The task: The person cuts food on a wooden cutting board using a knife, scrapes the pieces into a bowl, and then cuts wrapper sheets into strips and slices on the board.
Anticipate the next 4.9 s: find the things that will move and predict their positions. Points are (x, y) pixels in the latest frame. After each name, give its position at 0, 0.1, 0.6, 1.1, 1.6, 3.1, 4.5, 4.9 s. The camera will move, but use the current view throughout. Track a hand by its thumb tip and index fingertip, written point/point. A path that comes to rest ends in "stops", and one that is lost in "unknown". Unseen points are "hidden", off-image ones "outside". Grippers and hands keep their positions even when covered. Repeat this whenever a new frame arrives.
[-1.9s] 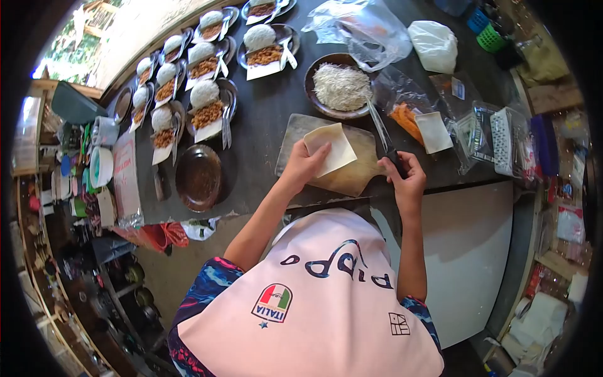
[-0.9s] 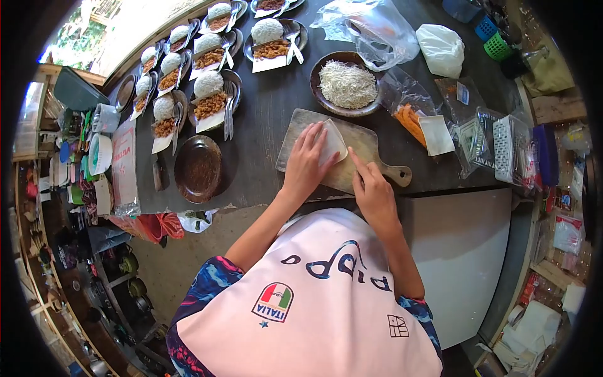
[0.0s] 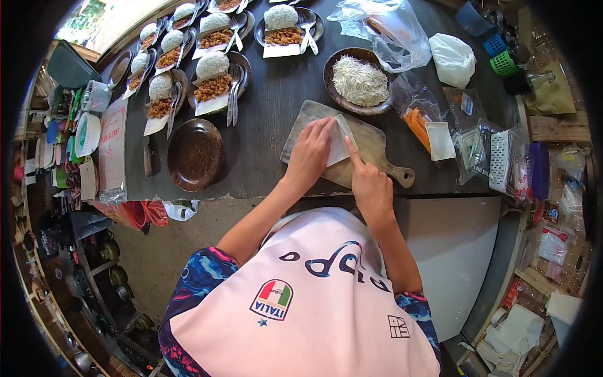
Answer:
black-handled knife: (349, 139) (348, 137) (347, 140) (353, 152) (364, 178) (342, 149) (357, 183) (353, 155)
left hand: (329, 143)/(332, 117) (327, 137)/(333, 109) (330, 134)/(345, 110) (332, 139)/(344, 125) (332, 141)/(346, 125) (331, 157)/(332, 133) (331, 142)/(339, 127) (320, 146)/(325, 132)
right hand: (360, 169)/(349, 138) (362, 168)/(349, 136) (362, 174)/(348, 139) (366, 185)/(356, 150) (374, 216)/(368, 184) (353, 179)/(342, 146) (370, 222)/(362, 187) (361, 191)/(358, 160)

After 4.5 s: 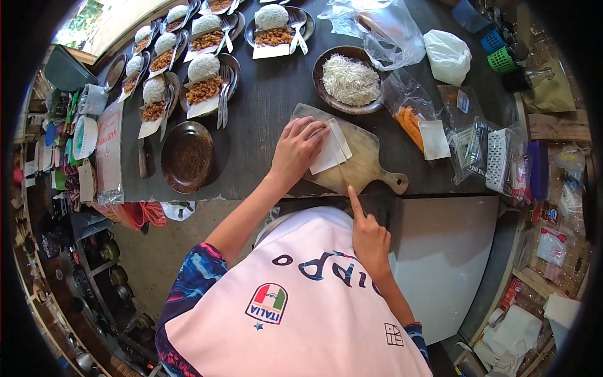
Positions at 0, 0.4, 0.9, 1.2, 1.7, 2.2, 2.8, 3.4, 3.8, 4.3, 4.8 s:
black-handled knife: (347, 184) (341, 155) (323, 150) (323, 151) (328, 162) (340, 184) (318, 154) (317, 153) (316, 153) (316, 153) (320, 159)
left hand: (321, 142)/(328, 127) (309, 147)/(314, 132) (308, 148)/(311, 132) (307, 146)/(310, 130) (310, 151)/(322, 134) (307, 146)/(311, 129) (305, 155)/(306, 137) (312, 173)/(306, 141) (312, 166)/(304, 142) (308, 162)/(302, 141) (305, 151)/(311, 137)
right hand: (361, 223)/(352, 188) (350, 192)/(347, 161) (336, 184)/(323, 149) (337, 186)/(323, 149) (343, 201)/(331, 163) (354, 219)/(349, 185) (328, 186)/(320, 153) (330, 183)/(319, 152) (335, 182)/(319, 153) (339, 185)/(318, 153) (342, 194)/(323, 158)

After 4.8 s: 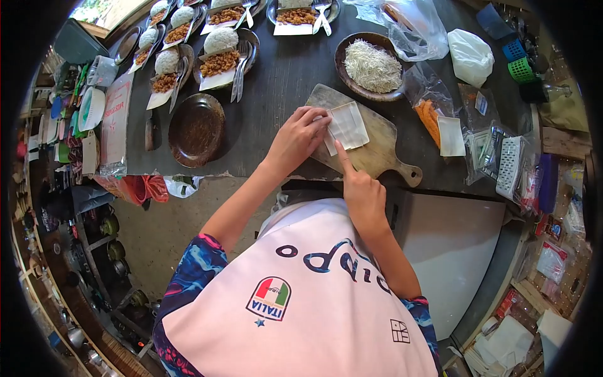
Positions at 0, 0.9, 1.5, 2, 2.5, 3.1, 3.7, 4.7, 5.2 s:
black-handled knife: (336, 142) (397, 198) (408, 155) (369, 124) (361, 115) (361, 116) (368, 110) (354, 120) (351, 117)
pale wrapper sheets: (345, 128) (345, 128) (345, 128) (343, 128) (338, 129) (336, 134) (338, 136) (336, 107) (336, 107)
left hand: (321, 133)/(329, 118) (325, 146)/(331, 118) (327, 158)/(320, 117) (325, 144)/(358, 97) (329, 141)/(355, 102) (325, 142)/(334, 124) (326, 143)/(329, 127) (319, 140)/(328, 120) (320, 142)/(318, 132)
right hand: (356, 180)/(339, 141) (380, 206)/(413, 178) (384, 162)/(432, 136) (340, 160)/(400, 114) (342, 151)/(394, 106) (344, 148)/(390, 105) (353, 137)/(391, 100) (342, 152)/(374, 106) (342, 150)/(366, 104)

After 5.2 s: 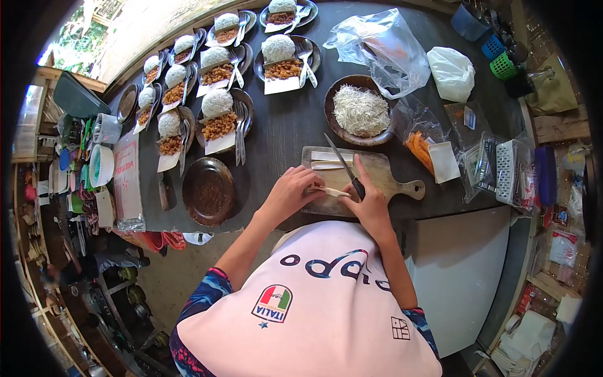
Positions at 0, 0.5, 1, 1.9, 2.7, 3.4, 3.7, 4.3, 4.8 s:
black-handled knife: (347, 168) (355, 157) (355, 132) (360, 145) (380, 188) (360, 206) (349, 210) (348, 215) (346, 214)
narrow wrapper strip: (331, 191) (332, 168) hidden hidden (336, 178) (339, 192) (330, 197) (330, 199) (328, 203)
left hand: (322, 195)/(319, 186) (321, 173)/(318, 163) (320, 164)/(320, 148) (330, 171)/(336, 158) (338, 183)/(339, 177) (334, 204)/(346, 194) (327, 210)/(339, 198) (327, 211)/(337, 197) (335, 219)/(336, 199)
right hand: (343, 199)/(358, 154) (345, 173)/(359, 130) (343, 161)/(364, 119) (347, 171)/(373, 132) (375, 191)/(382, 167) (364, 229)/(362, 204) (354, 234)/(353, 210) (351, 238)/(350, 216) (345, 237)/(348, 215)

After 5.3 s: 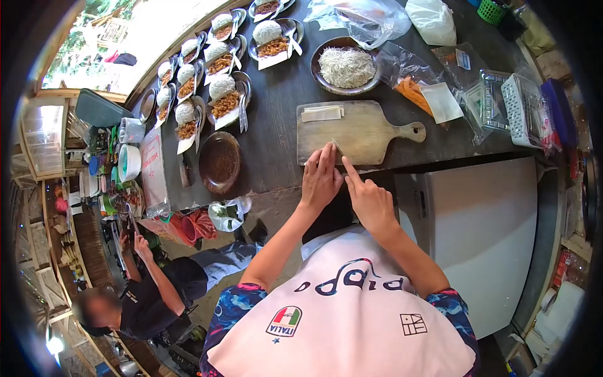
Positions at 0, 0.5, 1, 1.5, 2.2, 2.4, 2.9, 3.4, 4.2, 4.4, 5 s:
right hand: (349, 183)/(345, 157) (355, 189)/(346, 158) (358, 185)/(345, 154) (360, 192)/(352, 163) (355, 189)/(344, 159) (354, 187)/(343, 156) (360, 193)/(348, 164) (357, 190)/(346, 161) (360, 190)/(346, 160) (361, 192)/(347, 162) (355, 188)/(345, 160)

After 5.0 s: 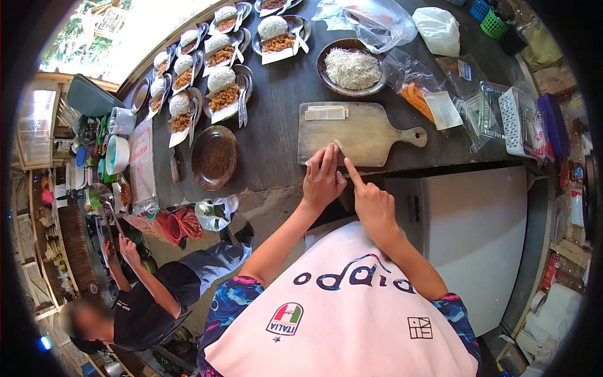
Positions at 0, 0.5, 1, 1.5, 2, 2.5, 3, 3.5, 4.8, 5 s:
right hand: (356, 189)/(348, 160) (357, 190)/(348, 161) (355, 188)/(346, 158) (352, 179)/(342, 151) (356, 185)/(343, 157) (353, 187)/(346, 160) (354, 188)/(345, 159) (348, 178)/(340, 151) (350, 180)/(341, 153) (352, 185)/(343, 158)

